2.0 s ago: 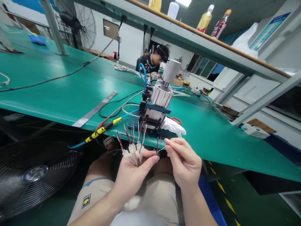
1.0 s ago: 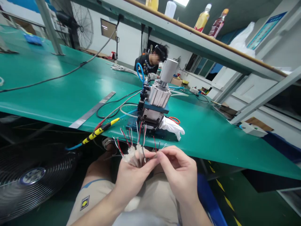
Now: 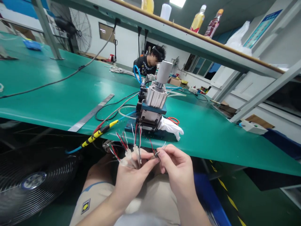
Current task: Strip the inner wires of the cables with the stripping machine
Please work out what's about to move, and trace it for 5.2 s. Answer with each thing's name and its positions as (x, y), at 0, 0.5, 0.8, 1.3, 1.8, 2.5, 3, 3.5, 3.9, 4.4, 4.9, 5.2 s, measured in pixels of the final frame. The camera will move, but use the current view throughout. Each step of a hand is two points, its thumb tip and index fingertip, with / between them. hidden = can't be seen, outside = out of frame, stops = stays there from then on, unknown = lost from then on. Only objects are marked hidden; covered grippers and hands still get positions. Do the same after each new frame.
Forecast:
bundle of grey cables: (134, 160) (135, 158) (135, 159) (130, 159) (136, 156) (133, 158) (135, 160) (135, 160) (135, 160) (131, 154) (128, 155) (126, 151)
left hand: (156, 158)/(154, 159) (155, 155)/(155, 155) (156, 156)/(154, 156) (151, 154)/(150, 155) (155, 150)/(157, 161) (155, 154)/(156, 156) (156, 154)/(158, 157) (156, 153)/(159, 156) (151, 151)/(155, 154) (153, 147)/(154, 157) (150, 149)/(151, 160) (148, 144)/(149, 155)
right hand: (158, 152)/(157, 155) (157, 151)/(155, 150) (158, 147)/(156, 153) (176, 137)/(174, 139) (158, 148)/(157, 150) (161, 147)/(158, 154) (155, 149)/(153, 150) (154, 145)/(152, 151) (156, 141)/(155, 149) (158, 142)/(158, 147) (157, 138)/(158, 148) (155, 138)/(150, 138)

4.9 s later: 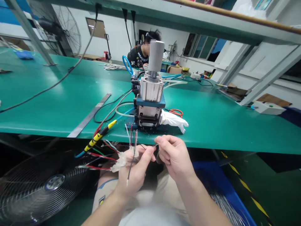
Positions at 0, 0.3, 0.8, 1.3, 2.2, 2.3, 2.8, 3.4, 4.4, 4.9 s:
bundle of grey cables: (128, 158) (125, 153) (128, 153) (130, 156) (128, 130) stops
left hand: (152, 147)/(154, 160) (149, 143)/(152, 154) (148, 144)/(152, 154) (149, 146)/(153, 153) (142, 124)/(143, 131) (142, 123)/(143, 130) stops
right hand: (157, 135)/(159, 146) (155, 136)/(151, 136) (151, 135)/(151, 143) (147, 134)/(149, 141) (150, 136)/(147, 137) (153, 137)/(150, 139) (158, 136)/(156, 138) stops

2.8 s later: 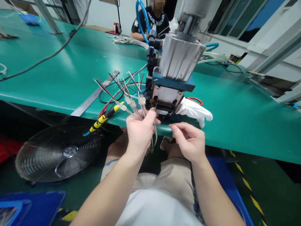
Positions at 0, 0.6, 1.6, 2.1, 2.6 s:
bundle of grey cables: (138, 113) (138, 111) (137, 111) (137, 112) (132, 134)
left hand: (155, 108)/(155, 117) (156, 107)/(156, 115) (155, 107)/(156, 114) (155, 107)/(156, 115) (156, 129)/(159, 137)

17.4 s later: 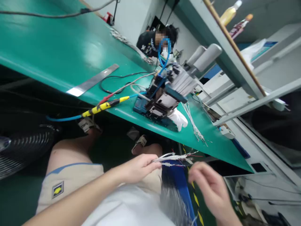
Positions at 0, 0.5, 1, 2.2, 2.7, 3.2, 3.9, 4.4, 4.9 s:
bundle of grey cables: (162, 159) (181, 156) (183, 160) (172, 172) (181, 163) (192, 165) (197, 155) (193, 155) (192, 155)
left hand: (161, 163)/(158, 171) (181, 165)/(178, 171) (178, 172)/(176, 168) (169, 151)/(159, 148) (176, 165)/(176, 169) (167, 148)/(160, 149) (181, 159)/(166, 159) (177, 156)/(170, 164) (177, 159)/(167, 163)
right hand: (190, 167)/(188, 175) (182, 166)/(173, 165) (199, 167)/(187, 154) (179, 163)/(165, 163) (179, 162)/(169, 154) (186, 156)/(176, 157) (188, 148)/(178, 147) (184, 147)/(175, 150) (181, 144)/(173, 144)

